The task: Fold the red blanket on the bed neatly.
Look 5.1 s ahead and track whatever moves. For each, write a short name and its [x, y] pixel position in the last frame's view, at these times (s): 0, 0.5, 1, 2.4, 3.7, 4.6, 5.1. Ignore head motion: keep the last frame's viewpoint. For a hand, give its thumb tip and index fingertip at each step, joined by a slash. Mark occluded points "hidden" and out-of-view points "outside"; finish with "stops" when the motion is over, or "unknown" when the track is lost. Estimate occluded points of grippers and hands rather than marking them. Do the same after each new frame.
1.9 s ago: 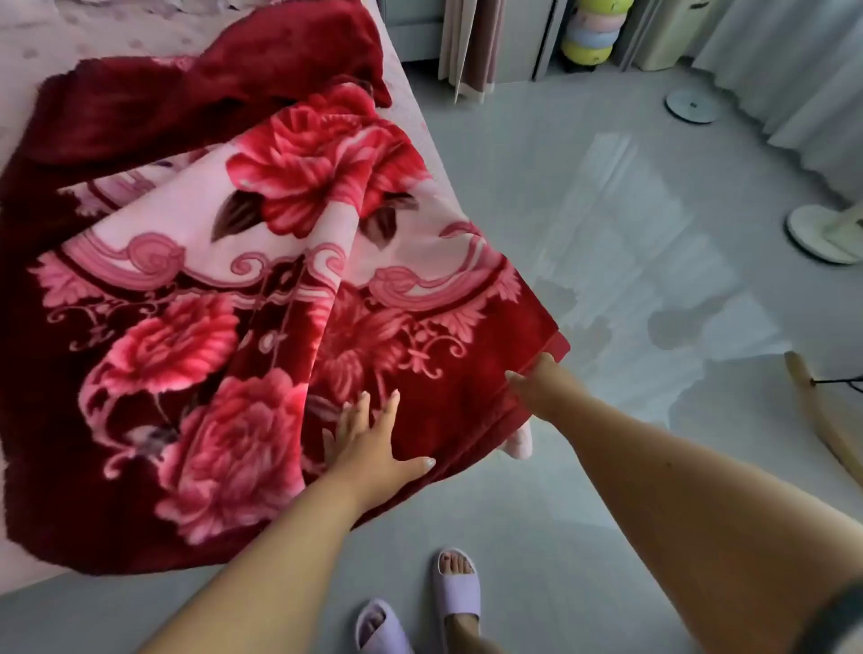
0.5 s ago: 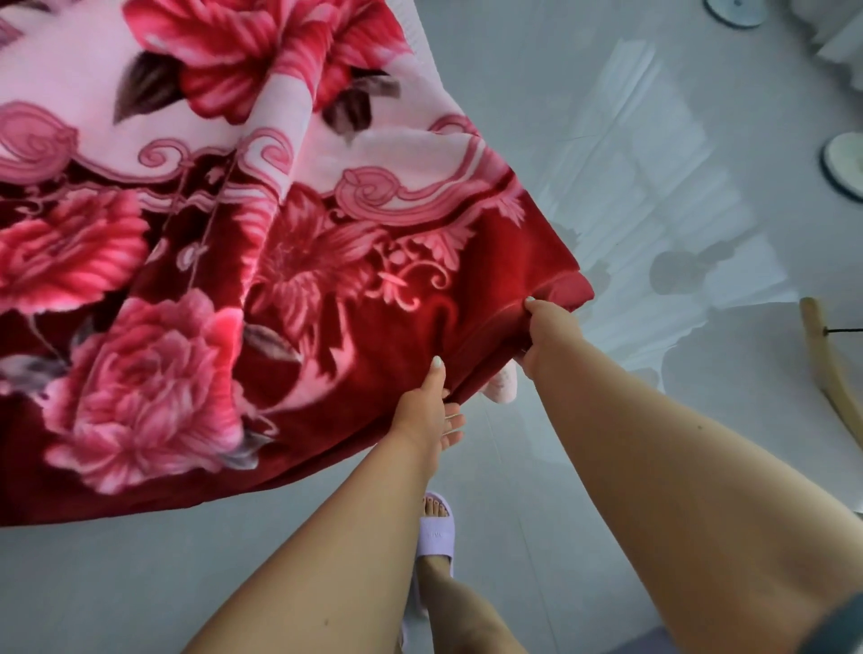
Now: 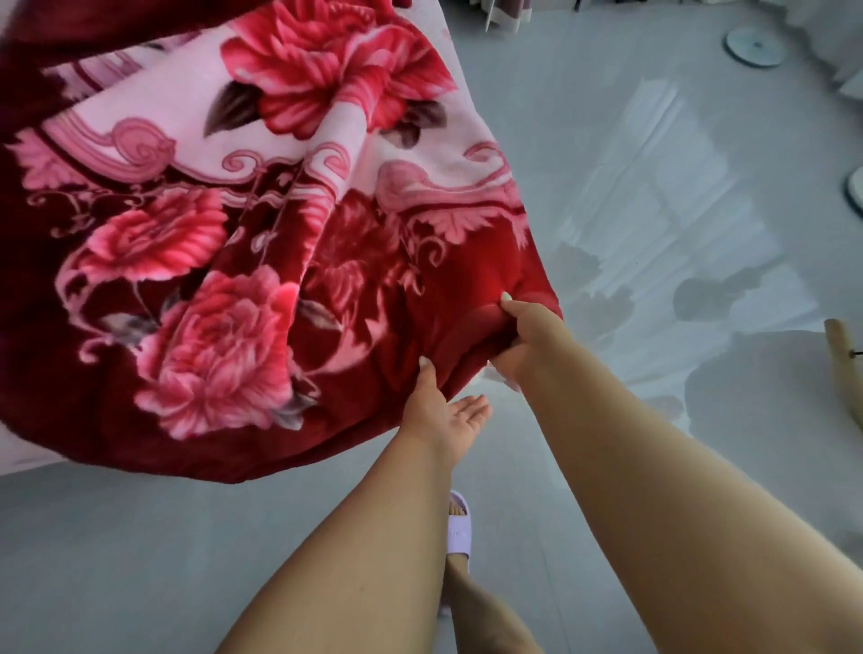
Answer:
red floral blanket: [270, 202] [238, 241] [168, 285] outside [170, 45] [198, 43] [226, 78]
left hand: [431, 351]/[468, 390] [305, 401]/[321, 407] [57, 535]/[71, 528] outside outside outside [194, 178]/[174, 167]
right hand: [484, 301]/[488, 319] [511, 391]/[536, 403] [519, 440]/[533, 424] [502, 422]/[520, 405] outside/[371, 24] outside [240, 167]/[257, 150]

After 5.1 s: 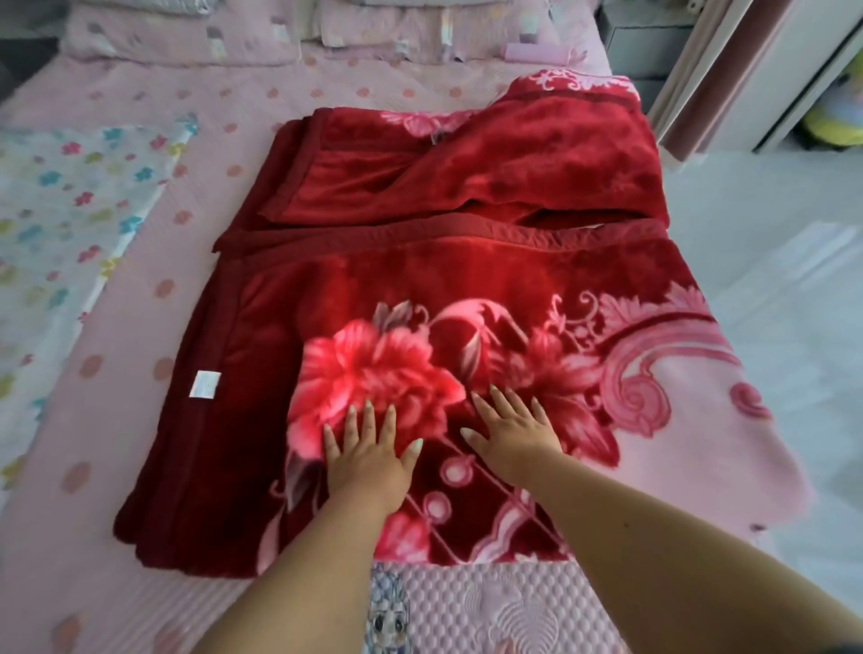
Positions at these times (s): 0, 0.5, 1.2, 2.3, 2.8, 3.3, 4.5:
red floral blanket: [465, 317] [476, 302] [384, 320] [378, 320] [400, 332] [428, 321] [444, 362]
left hand: [414, 433]/[388, 399] [251, 521]/[214, 494] [153, 533]/[166, 531] [243, 468]/[231, 431] [488, 522]/[480, 457] [587, 577]/[567, 464] [591, 581]/[574, 507]
right hand: [464, 425]/[475, 388] [355, 484]/[383, 454] [210, 488]/[227, 494] [295, 512]/[326, 476] [553, 500]/[576, 485] [667, 468]/[711, 493] [626, 565]/[646, 503]

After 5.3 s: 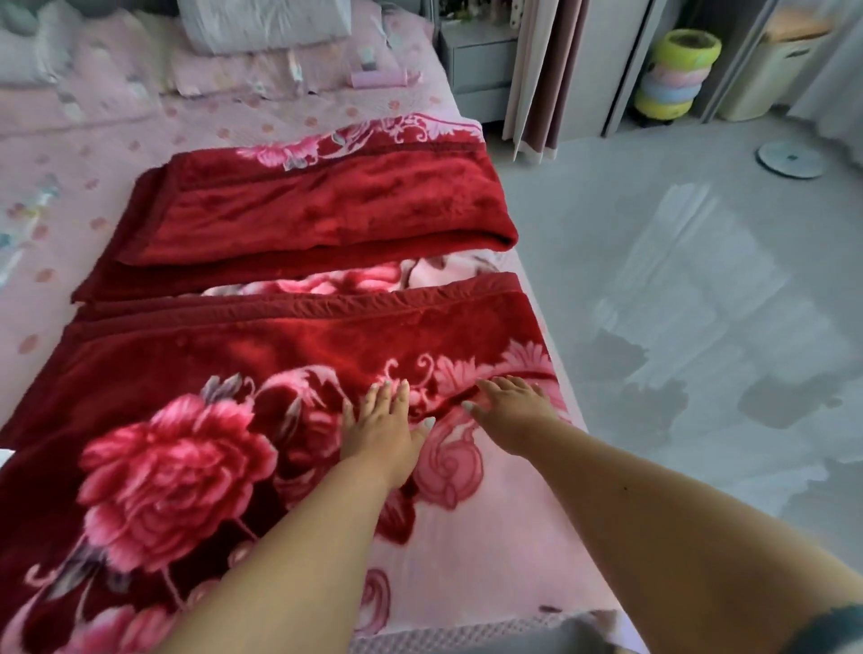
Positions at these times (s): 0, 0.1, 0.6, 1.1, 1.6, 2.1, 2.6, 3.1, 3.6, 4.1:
red floral blanket: [310, 344] [325, 334] [325, 334] [317, 339] [302, 347] [316, 335] [297, 331] [297, 331] [281, 329] [271, 341]
left hand: [427, 413]/[400, 375] [445, 399]/[410, 370] [463, 392]/[415, 379] [440, 437]/[398, 436] [408, 377]/[387, 414] [441, 343]/[409, 371] [434, 290]/[397, 305] [316, 209]/[301, 230] [269, 215]/[252, 229] [255, 256]/[230, 274]
right hand: [466, 401]/[477, 374] [484, 378]/[489, 351] [481, 350]/[478, 323] [405, 308]/[410, 290] [375, 315]/[381, 304] [400, 289]/[403, 269] [420, 231]/[423, 225] [327, 183]/[334, 191] [302, 197]/[309, 205] [306, 222]/[299, 240]

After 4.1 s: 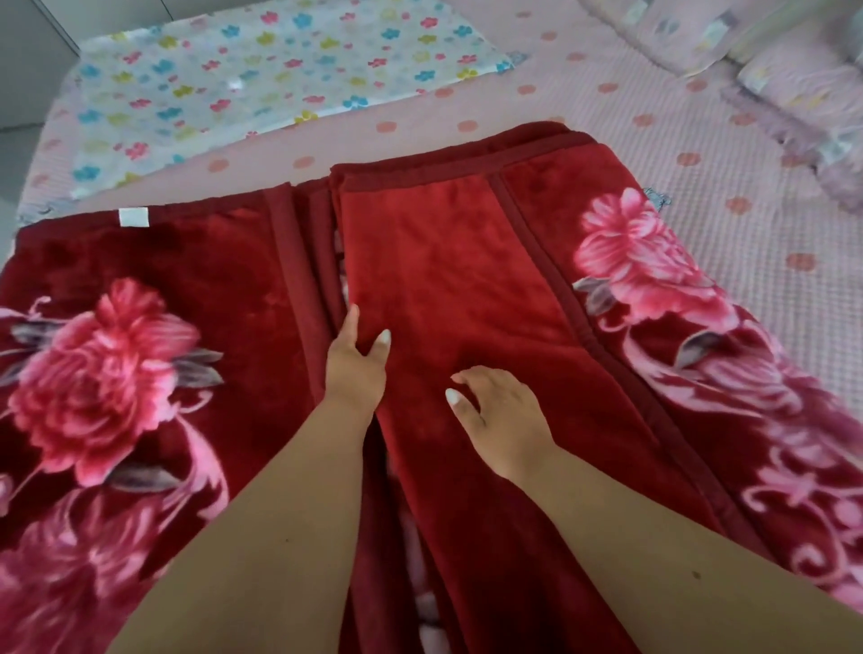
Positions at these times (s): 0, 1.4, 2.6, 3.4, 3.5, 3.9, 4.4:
red floral blanket: [378, 364] [379, 434] [375, 420] [361, 449] [344, 466] [236, 483] [237, 502]
left hand: [385, 330]/[358, 308] outside [611, 556]/[567, 486] [478, 492]/[501, 463] [369, 499]/[443, 471] outside outside
right hand: [448, 390]/[453, 374] [463, 591]/[451, 561] [737, 422]/[814, 395] [587, 409]/[569, 386] [427, 433]/[441, 369] outside outside

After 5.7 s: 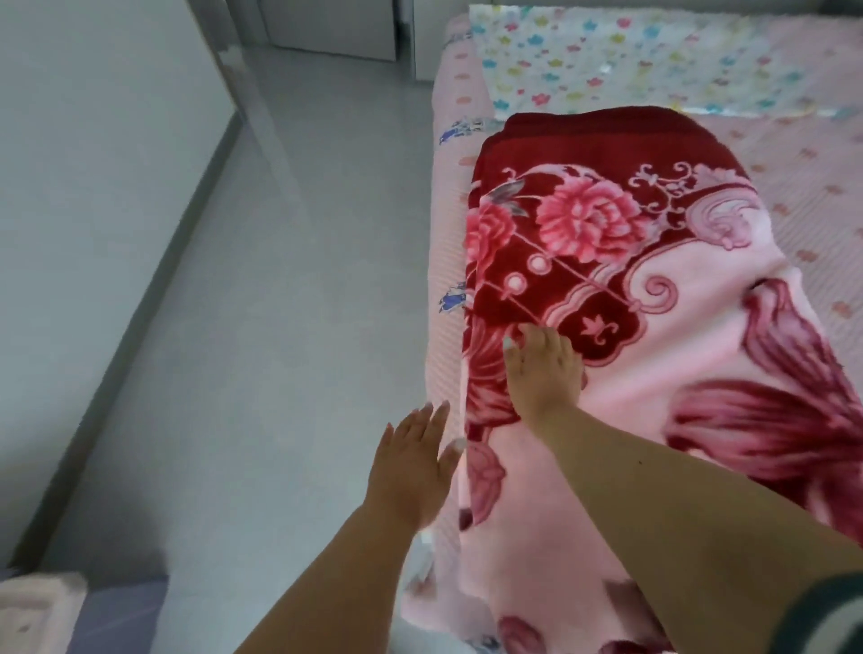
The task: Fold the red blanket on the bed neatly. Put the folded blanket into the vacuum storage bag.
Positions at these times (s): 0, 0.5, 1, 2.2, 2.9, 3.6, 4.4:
red floral blanket: [634, 351] [634, 351] [634, 351] [617, 270] [583, 180] [594, 62] [594, 62]
flower-print vacuum storage bag: [641, 61] [641, 61] [641, 61] [641, 61] [641, 61] [641, 61] [574, 75]
left hand: [458, 437]/[445, 397] [414, 288]/[408, 257] [451, 152]/[451, 142] [525, 156]/[532, 156] [531, 112]/[525, 137] [550, 89]/[560, 84] [509, 79]/[510, 86]
right hand: [511, 339]/[524, 328] [499, 320]/[501, 316] [527, 178]/[543, 195] [568, 148]/[588, 167] [551, 122]/[568, 136] [604, 82]/[590, 102] [596, 97]/[617, 91]

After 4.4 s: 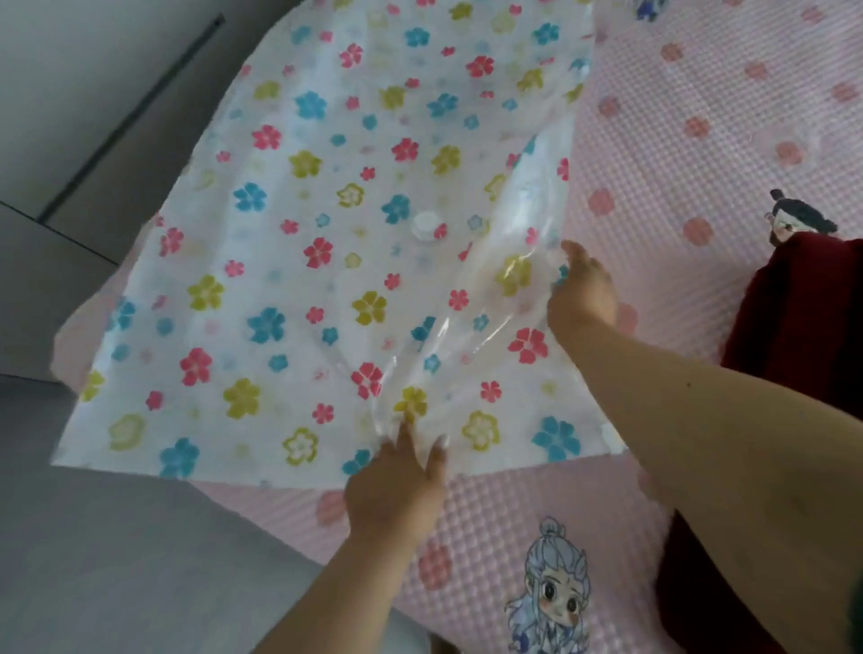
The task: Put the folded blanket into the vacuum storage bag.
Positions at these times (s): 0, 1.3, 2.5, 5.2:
red floral blanket: [802, 364] [802, 364] [802, 364] outside
flower-print vacuum storage bag: [371, 229] [321, 311] [326, 296] [431, 334]
left hand: [442, 439]/[409, 410] [469, 401]/[440, 354] [508, 407]/[517, 395] [751, 324]/[722, 286]
right hand: [573, 292]/[572, 245] [478, 342]/[487, 307] [572, 359]/[546, 371] [852, 500]/[779, 456]

